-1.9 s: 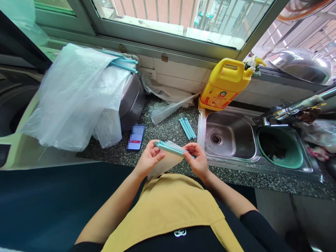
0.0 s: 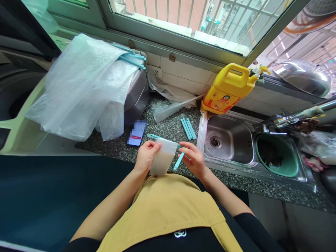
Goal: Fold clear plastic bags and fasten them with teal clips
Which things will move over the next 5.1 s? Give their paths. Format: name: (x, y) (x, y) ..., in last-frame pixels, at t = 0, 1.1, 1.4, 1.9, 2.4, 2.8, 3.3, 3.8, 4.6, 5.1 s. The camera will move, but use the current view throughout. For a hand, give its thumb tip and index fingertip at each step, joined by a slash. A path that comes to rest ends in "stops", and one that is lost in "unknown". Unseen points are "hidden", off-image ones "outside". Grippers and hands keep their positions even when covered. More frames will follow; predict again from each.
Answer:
clear plastic bag: (163, 155) (166, 154) (170, 154) (171, 159) (170, 158) (170, 163) (170, 161) (170, 161) (169, 163) (166, 158)
teal sealing clip: (172, 147) (173, 155) (180, 152) (180, 155) (171, 163) (167, 157) (168, 152) (172, 154) (168, 156) (167, 142)
left hand: (162, 143)/(155, 147) (164, 146)/(160, 146) (168, 151)/(163, 152) (169, 155)/(164, 156) (164, 153)/(161, 156) (167, 158)/(164, 158) (164, 157)/(164, 152) (161, 156)/(162, 151) (170, 163)/(169, 153) (165, 163)/(166, 166)
right hand: (181, 154)/(178, 151) (181, 154)/(180, 150) (181, 149)/(182, 150) (183, 150)/(182, 152) (184, 160)/(184, 154) (180, 155)/(181, 147) (182, 152)/(182, 150) (182, 156)/(183, 157) (179, 157)/(180, 160) (177, 144)/(179, 146)

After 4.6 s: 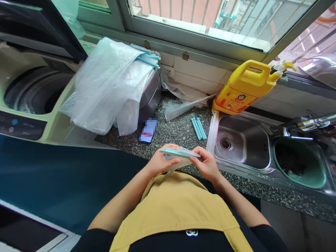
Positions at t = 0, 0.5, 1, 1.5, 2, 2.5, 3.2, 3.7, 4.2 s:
clear plastic bag: (180, 160) (177, 156) (179, 150) (178, 144) (174, 138) (165, 138) (91, 72) (88, 68) (88, 68)
teal sealing clip: (180, 153) (179, 140) (176, 141) (181, 129) (175, 120) (167, 122) (106, 47) stops
left hand: (181, 160)/(180, 151) (176, 160)/(176, 163) (159, 149)/(162, 137) (176, 133)/(175, 135) (169, 123)/(169, 125) (166, 122)/(166, 119) (154, 138)/(155, 135) (161, 134)/(161, 131) (170, 108)/(170, 110)
right hand: (190, 155)/(191, 158) (188, 142)/(191, 145) (186, 143)/(188, 143) (182, 138)/(179, 141) (180, 150)/(181, 156) (176, 126)/(171, 124) (115, 53)/(121, 51) (187, 81)/(188, 79) (199, 121)/(197, 126)

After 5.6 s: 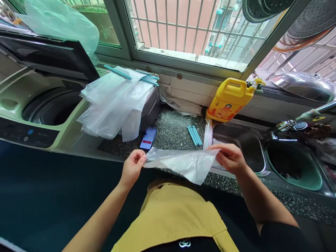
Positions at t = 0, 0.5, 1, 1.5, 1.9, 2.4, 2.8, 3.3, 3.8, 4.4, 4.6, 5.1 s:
clear plastic bag: (184, 162) (194, 193) (163, 210) (152, 199) (147, 185) (148, 179) (140, 189) (149, 203) (148, 189) (156, 200) (158, 202) (132, 213)
left hand: (146, 155)/(143, 159) (141, 189)/(143, 191) (122, 219)/(119, 213) (113, 194)/(118, 186) (110, 180)/(111, 178) (115, 183)/(118, 182) (108, 180)/(111, 180) (108, 199)/(120, 188) (121, 168)/(122, 170) (136, 191)/(129, 171) (136, 201)/(141, 200) (123, 208)/(125, 206)
right hand: (212, 151)/(204, 152) (225, 173)/(218, 179) (193, 200)/(192, 199) (194, 199)/(193, 190) (191, 219)/(187, 181) (181, 189)/(183, 189) (171, 204)/(174, 198) (181, 183)/(184, 191) (164, 210)/(169, 205) (172, 200)/(174, 207) (190, 201)/(180, 200) (162, 191)/(162, 185)

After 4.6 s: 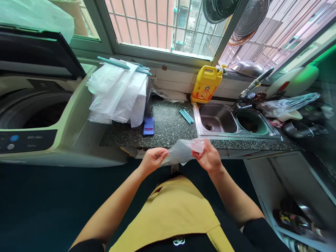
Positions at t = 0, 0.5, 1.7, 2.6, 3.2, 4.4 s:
clear plastic bag: (182, 151) (170, 157) (185, 132) (192, 139) (185, 146) (173, 152)
left hand: (168, 153)/(168, 156) (166, 150)/(164, 153) (148, 129)/(146, 132) (176, 126)/(176, 128) (168, 133)/(169, 134) (130, 156)/(141, 136)
right hand: (205, 137)/(197, 142) (188, 132)/(184, 136) (212, 124)/(208, 123) (205, 143)/(210, 133) (182, 178)/(186, 163) (187, 143)/(188, 146)

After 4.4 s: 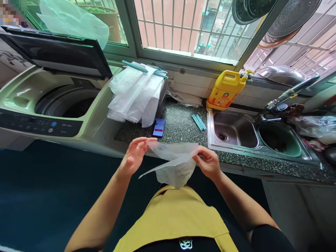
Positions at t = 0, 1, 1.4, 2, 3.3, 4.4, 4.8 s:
clear plastic bag: (174, 162) (192, 153) (193, 143) (184, 145) (185, 139) (183, 135) (183, 135)
left hand: (130, 160)/(146, 140) (187, 129)/(184, 131) (189, 129)/(188, 133) (188, 128)/(187, 133) (188, 125)/(189, 130) (176, 122)/(177, 126) (171, 122)/(173, 125)
right hand: (192, 154)/(193, 158) (206, 172)/(201, 166) (204, 142)/(205, 147) (193, 145)/(194, 150) (196, 128)/(199, 134) (202, 130)/(204, 133) (201, 126)/(200, 130)

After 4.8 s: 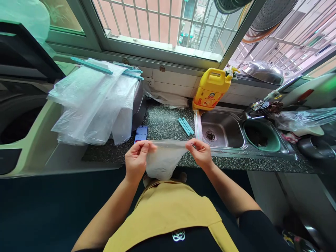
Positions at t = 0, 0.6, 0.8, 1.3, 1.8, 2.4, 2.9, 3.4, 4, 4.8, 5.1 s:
clear plastic bag: (165, 157) (166, 159) (158, 155) (151, 163) (140, 177) (156, 166) (158, 158) (169, 165) (173, 153) (171, 142) (168, 139)
left hand: (148, 143)/(151, 145) (161, 140)/(161, 141) (142, 138)/(143, 137) (124, 149)/(124, 152) (110, 176)/(117, 177) (158, 148)/(156, 153) (161, 132)/(158, 136) (179, 149)/(176, 152) (161, 147)/(160, 146) (154, 156)/(161, 141) (161, 151)/(162, 151)
right hand: (186, 144)/(186, 146) (180, 161)/(177, 144) (195, 158)/(191, 167) (184, 170)/(185, 174) (167, 180)/(169, 178) (159, 170)/(156, 156) (175, 175)/(177, 181) (177, 158)/(176, 149) (189, 148)/(184, 147) (183, 145)/(181, 147) (176, 155)/(173, 147)

